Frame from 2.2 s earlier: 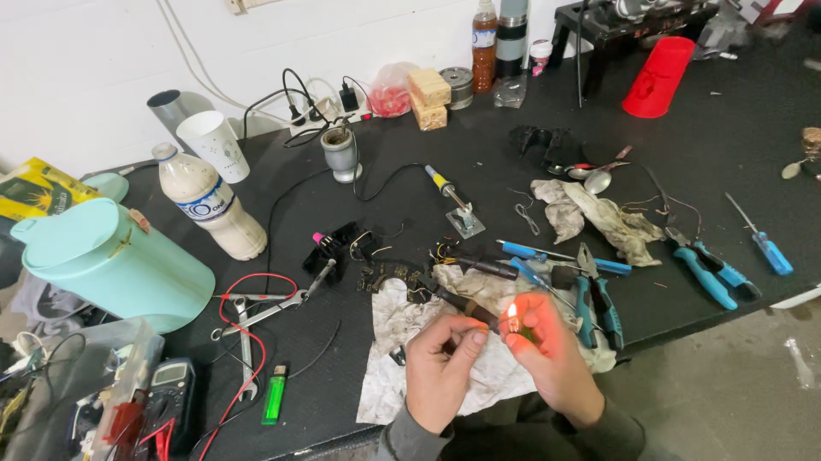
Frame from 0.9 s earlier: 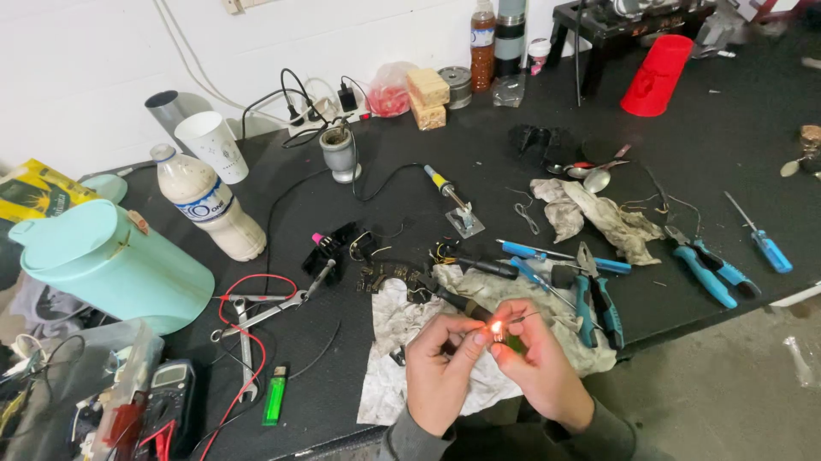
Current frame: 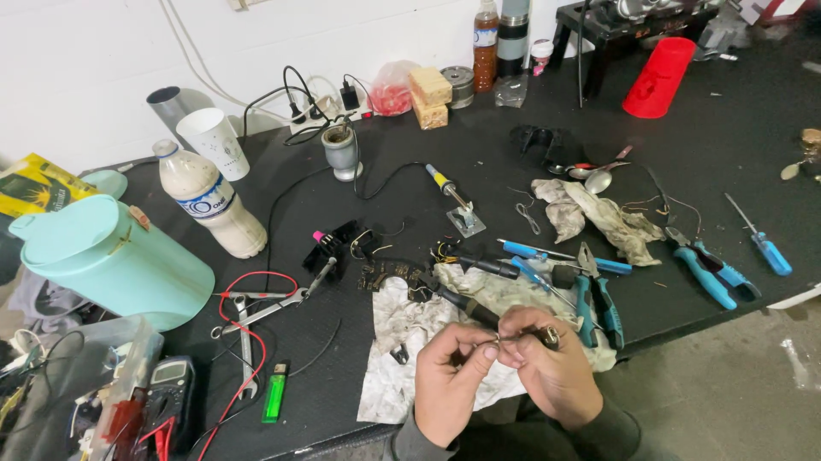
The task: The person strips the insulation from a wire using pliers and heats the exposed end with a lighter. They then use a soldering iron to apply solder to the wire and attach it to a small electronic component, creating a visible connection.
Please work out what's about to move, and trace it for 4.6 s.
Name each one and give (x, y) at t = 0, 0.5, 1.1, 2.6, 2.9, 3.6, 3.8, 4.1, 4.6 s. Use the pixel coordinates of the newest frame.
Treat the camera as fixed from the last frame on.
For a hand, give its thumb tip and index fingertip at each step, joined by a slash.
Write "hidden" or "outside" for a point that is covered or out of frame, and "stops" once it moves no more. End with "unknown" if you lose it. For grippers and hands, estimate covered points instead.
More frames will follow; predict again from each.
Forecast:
green lighter: (548, 337) (537, 345) (514, 373) (537, 377) (536, 379) (494, 364) (491, 359) (503, 353) (503, 353)
short thin wire: (494, 339) (498, 349) (484, 363) (487, 377) (489, 381) (445, 354) (447, 352) (441, 359) (472, 348)
left hand: (494, 347)/(494, 344) (494, 371)/(482, 338) (477, 366)/(471, 355) (493, 384)/(482, 370) (491, 384)/(480, 378) (448, 358)/(441, 348) (450, 359)/(445, 349) (448, 359)/(442, 348) (478, 347)/(472, 337)
right hand: (524, 344)/(510, 327) (508, 349)/(505, 346) (487, 375)/(487, 352) (509, 375)/(512, 374) (507, 378)/(510, 377) (496, 374)/(482, 347) (507, 373)/(499, 345) (663, 315)/(668, 295) (697, 276)/(728, 244)

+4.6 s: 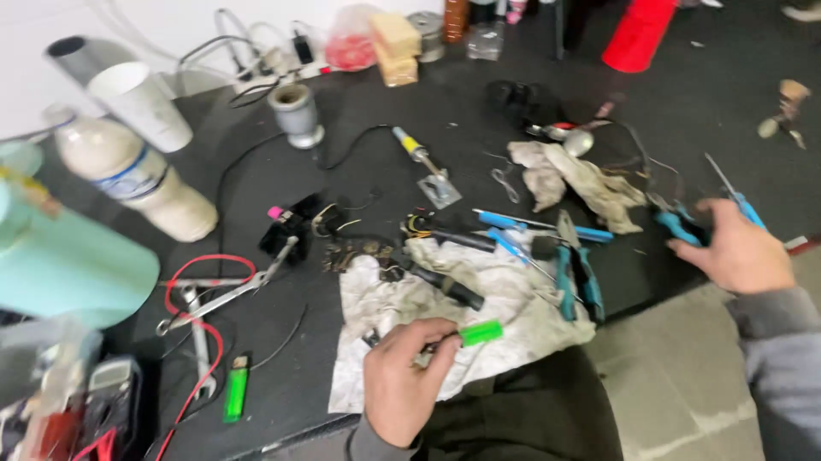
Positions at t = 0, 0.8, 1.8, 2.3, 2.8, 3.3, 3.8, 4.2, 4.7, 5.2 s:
blue-handled cutting pliers: (680, 223) (504, 371) (510, 373) (512, 374) (647, 306) (672, 246) (618, 185) stops
short thin wire: (446, 338) (437, 353) (452, 354) (460, 353) (447, 354) (380, 262) (395, 237) (406, 219) (419, 199) (421, 193)
black switch stalk with yellow wires: (455, 236) (455, 236) (455, 236) (455, 236) (455, 236) (455, 236) (455, 236) (435, 228) (461, 235) (461, 249)
left hand: (453, 337)/(446, 326) (441, 356)/(430, 351) (454, 359)/(442, 352) (461, 357)/(453, 350) (446, 356)/(439, 347) (381, 267)/(371, 259) (414, 233)/(405, 220) (419, 225)/(410, 225) (416, 209)/(406, 195) (416, 202)/(412, 187)
right hand: (676, 242)/(709, 208) (516, 401)/(519, 389) (513, 403)/(514, 391) (511, 401)/(515, 391) (642, 324)/(633, 310) (675, 262)/(696, 271) (451, 233)/(457, 209) (435, 228)/(441, 218) (436, 214)/(440, 207) (436, 222)/(442, 222)

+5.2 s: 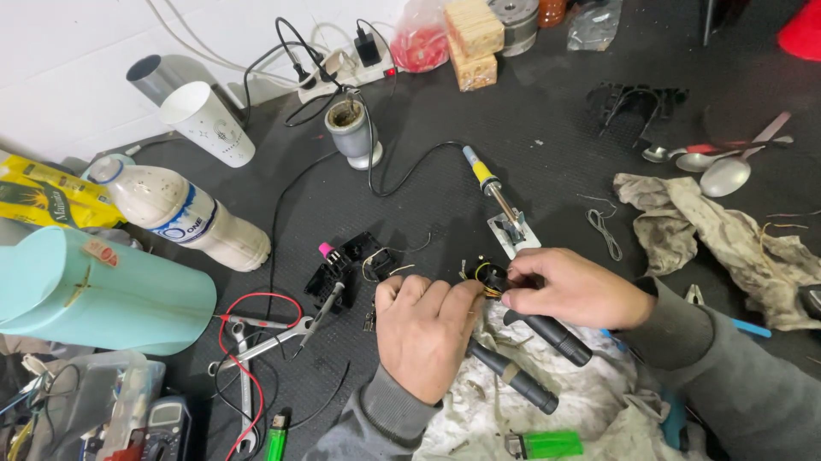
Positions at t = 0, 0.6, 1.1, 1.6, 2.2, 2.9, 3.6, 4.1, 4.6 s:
short thin wire: (488, 292) (495, 295) (489, 296) (491, 296) (493, 296) (487, 301) (481, 306) (492, 309) (500, 311)
black switch stalk with yellow wires: (539, 320) (541, 322) (539, 324) (543, 325) (539, 326) (542, 326) (520, 303) (498, 275) (498, 275)
left hand: (479, 301)/(475, 285) (485, 307)/(478, 298) (488, 310)/(478, 282) (489, 311)/(486, 302) (490, 304)/(483, 280) (490, 317)/(481, 312) (469, 315)/(468, 262) (487, 322)/(478, 304) (493, 317)/(489, 304)
right hand: (507, 304)/(515, 297) (508, 299)/(521, 288) (508, 301)/(520, 289) (511, 301)/(524, 286) (510, 301)/(523, 288) (505, 309)/(521, 289) (501, 326)/(502, 292) (505, 317)/(506, 300) (510, 320)/(514, 307)

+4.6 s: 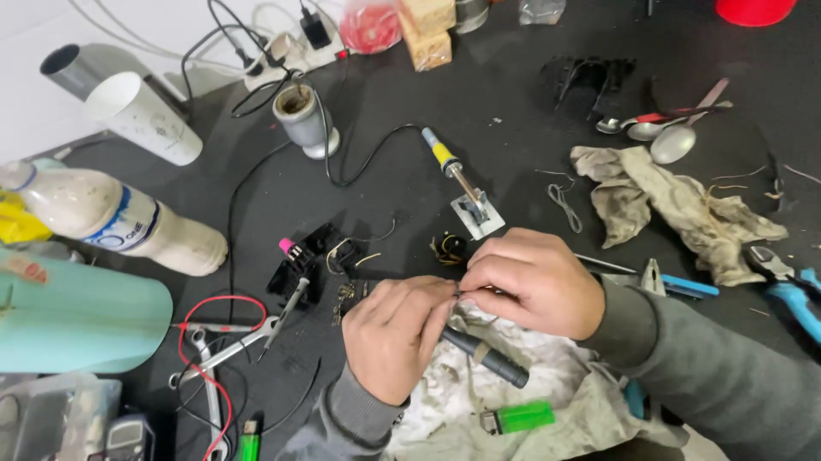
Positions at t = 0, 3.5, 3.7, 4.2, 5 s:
black switch stalk with yellow wires: (459, 254) (509, 262) (499, 277) (479, 271) (479, 271)
black heat-shrink tubing: (304, 394) hidden hidden (303, 400) (451, 353)
left hand: (451, 299)/(445, 287) (390, 349)/(362, 308) (279, 399)/(268, 390) (303, 410)/(296, 405) (453, 392)/(440, 352)
right hand: (468, 300)/(471, 287) (511, 249)/(508, 241) (492, 261)/(488, 247) (467, 330)/(459, 315) (485, 343)/(480, 330)

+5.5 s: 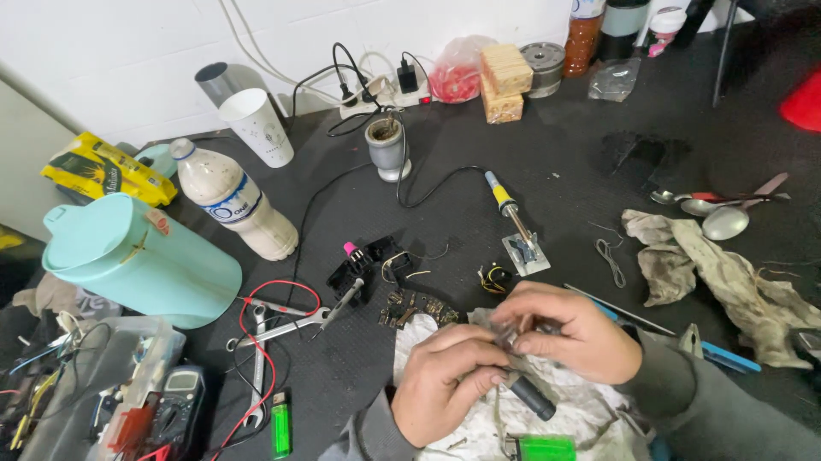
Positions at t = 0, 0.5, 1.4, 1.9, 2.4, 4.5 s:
black heat-shrink tubing: (508, 348) (509, 350) (495, 376) (473, 385) (432, 435) (286, 426)
left hand: (501, 376)/(500, 360) (508, 381)/(508, 366) (482, 378)/(492, 368) (467, 396)/(452, 394) (447, 426)/(420, 432) outside
right hand: (519, 343)/(503, 321) (519, 346)/(515, 336) (745, 341)/(733, 313) outside outside unknown

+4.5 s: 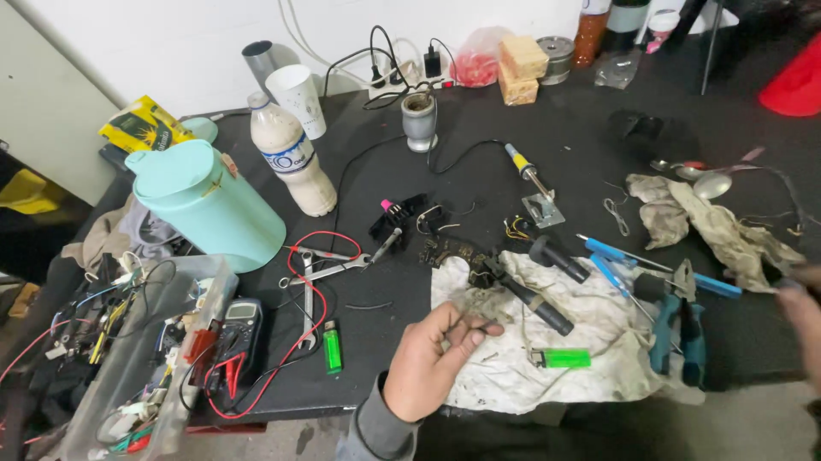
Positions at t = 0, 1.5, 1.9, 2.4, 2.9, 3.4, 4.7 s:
left hand: (478, 331)/(450, 342) (536, 376)/(529, 366) (538, 379)/(530, 369) (540, 379)/(530, 371) (540, 379)/(530, 364) (546, 390)/(526, 346) (518, 373)/(512, 361)

